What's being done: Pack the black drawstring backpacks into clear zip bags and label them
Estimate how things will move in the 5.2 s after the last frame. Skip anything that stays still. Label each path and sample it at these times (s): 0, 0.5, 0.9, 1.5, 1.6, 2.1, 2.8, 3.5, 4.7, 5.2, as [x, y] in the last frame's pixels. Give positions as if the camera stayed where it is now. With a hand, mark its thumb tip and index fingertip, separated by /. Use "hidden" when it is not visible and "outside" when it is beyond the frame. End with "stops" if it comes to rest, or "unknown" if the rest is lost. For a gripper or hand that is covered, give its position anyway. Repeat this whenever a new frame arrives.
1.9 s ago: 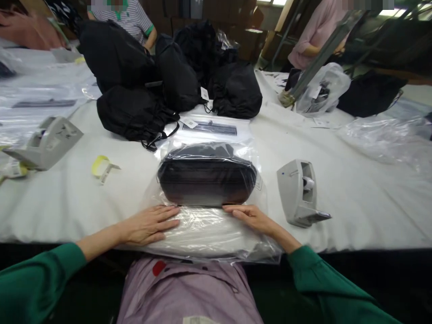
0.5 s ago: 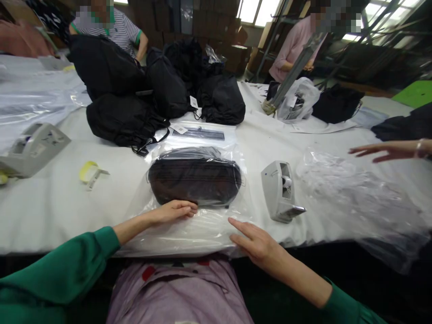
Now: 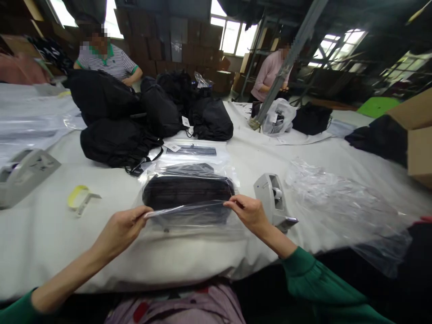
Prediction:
piece of clear tape: hidden hidden hidden hidden hidden hidden hidden [295, 238] [209, 179] [208, 177]
left hand: [152, 219]/[155, 218] [160, 198]/[156, 189] [200, 189]/[195, 188] [195, 186]/[191, 188] [195, 186]/[191, 188] [197, 186]/[193, 186] [190, 190]/[198, 190] [190, 190]/[199, 189] [192, 188]/[198, 187] [194, 188]/[205, 185]
right hand: [225, 203]/[228, 206] [224, 190]/[227, 178] [227, 191]/[230, 181] [252, 183]/[247, 197] [256, 183]/[250, 191] [214, 215]/[207, 204] [306, 212]/[296, 213] [300, 237]/[297, 243] [213, 188]/[219, 189] [212, 183]/[218, 184]

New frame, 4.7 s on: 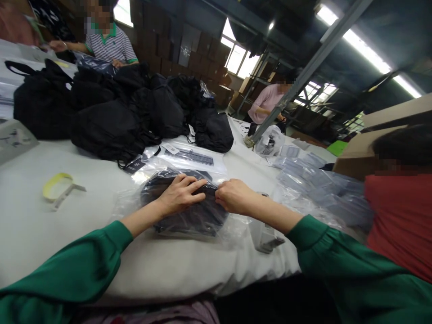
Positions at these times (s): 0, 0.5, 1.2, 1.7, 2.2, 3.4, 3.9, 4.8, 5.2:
black backpack in clear zip bag: [184, 206] [186, 204] [187, 201] [186, 199] [187, 197] hidden hidden [189, 201] [183, 203]
piece of clear tape: hidden hidden hidden hidden hidden hidden [284, 253] [198, 260] [169, 179]
left hand: [196, 196]/[202, 196] [198, 196]/[209, 195] [203, 192]/[206, 188] [160, 188]/[159, 185] [160, 186]/[151, 188] unknown
right hand: [217, 199]/[221, 201] [216, 194]/[221, 195] [210, 192]/[211, 177] [201, 196]/[201, 173] [181, 194]/[186, 168] [285, 231]/[279, 239] [289, 253]/[283, 254] [200, 252]/[197, 260] [172, 183]/[177, 184]

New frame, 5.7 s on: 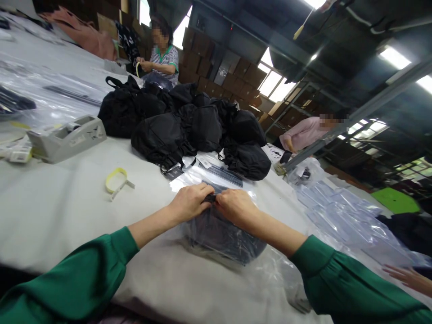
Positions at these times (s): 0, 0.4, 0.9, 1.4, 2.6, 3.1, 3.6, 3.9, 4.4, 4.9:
black backpack in clear zip bag: [225, 229] [227, 229] [223, 224] [226, 224] [250, 241] [246, 233] [242, 224] stops
yellow-backed label strip: [117, 183] [117, 183] [117, 183] [117, 183] [117, 183] [117, 183] [162, 180] [196, 193] [172, 177] [166, 181]
white barcode label: hidden hidden hidden hidden hidden hidden [174, 170] [214, 183] [241, 189] [249, 199]
left hand: [209, 203]/[212, 195] [209, 202]/[213, 195] [181, 201]/[179, 197] [192, 241]/[188, 237] [260, 244]/[261, 214] [150, 184]/[150, 186] [171, 175]/[164, 183] [212, 190]/[203, 198] [174, 173]/[169, 181] [201, 180]/[195, 183]
right hand: [216, 202]/[220, 205] [217, 199]/[222, 191] [230, 195]/[225, 199] [243, 216]/[244, 203] [280, 237]/[272, 212] unknown

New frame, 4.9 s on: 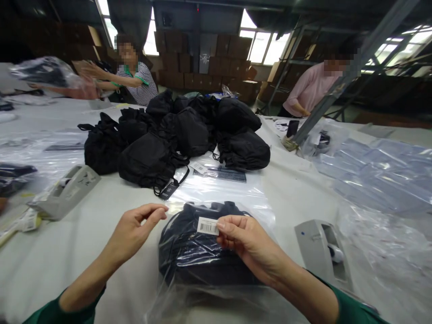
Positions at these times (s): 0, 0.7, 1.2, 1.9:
black backpack in clear zip bag: [213, 254] [220, 235] [217, 227] [218, 231]
white barcode label: [208, 226] [232, 204] [222, 213] [223, 213]
left hand: [164, 210]/[166, 211] [221, 245]/[237, 231] [215, 260]/[241, 238] [219, 231]/[226, 214]
right hand: [216, 222]/[216, 229] [235, 201]/[241, 210] [225, 210]/[233, 214] [224, 213]/[231, 218]

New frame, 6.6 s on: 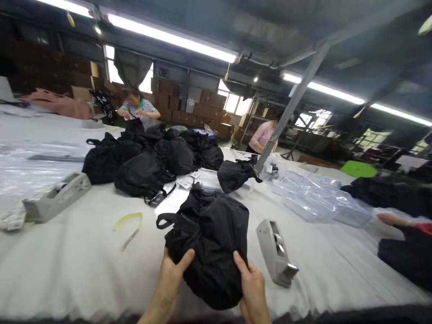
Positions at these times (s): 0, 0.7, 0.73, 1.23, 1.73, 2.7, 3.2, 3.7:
black drawstring backpack: [209, 247] [198, 259] [198, 260] [199, 252] [200, 253] [187, 257] [196, 247] [196, 257]
left hand: [191, 248]/[180, 231] [186, 230]/[187, 217] [186, 230]/[187, 218] [169, 242]/[172, 245] [165, 253]/[164, 268] [159, 246]/[158, 248] [173, 221]/[169, 221] [183, 229]/[176, 236]

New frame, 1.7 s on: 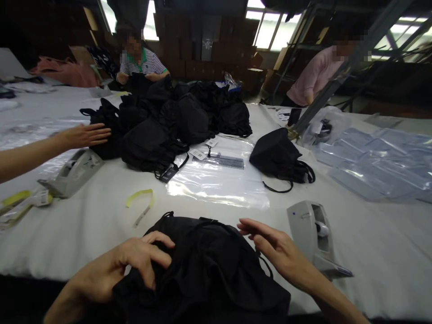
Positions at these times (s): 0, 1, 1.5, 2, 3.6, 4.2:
black drawstring backpack: [203, 274] [193, 256] [204, 246] [207, 248] [209, 216] [207, 240]
left hand: [143, 286]/[150, 293] [163, 237]/[163, 238] [175, 212]/[171, 212] [193, 215]/[186, 220] [212, 210]/[209, 208] [199, 200]/[200, 202]
right hand: [249, 240]/[237, 223] [212, 219]/[202, 219] unknown

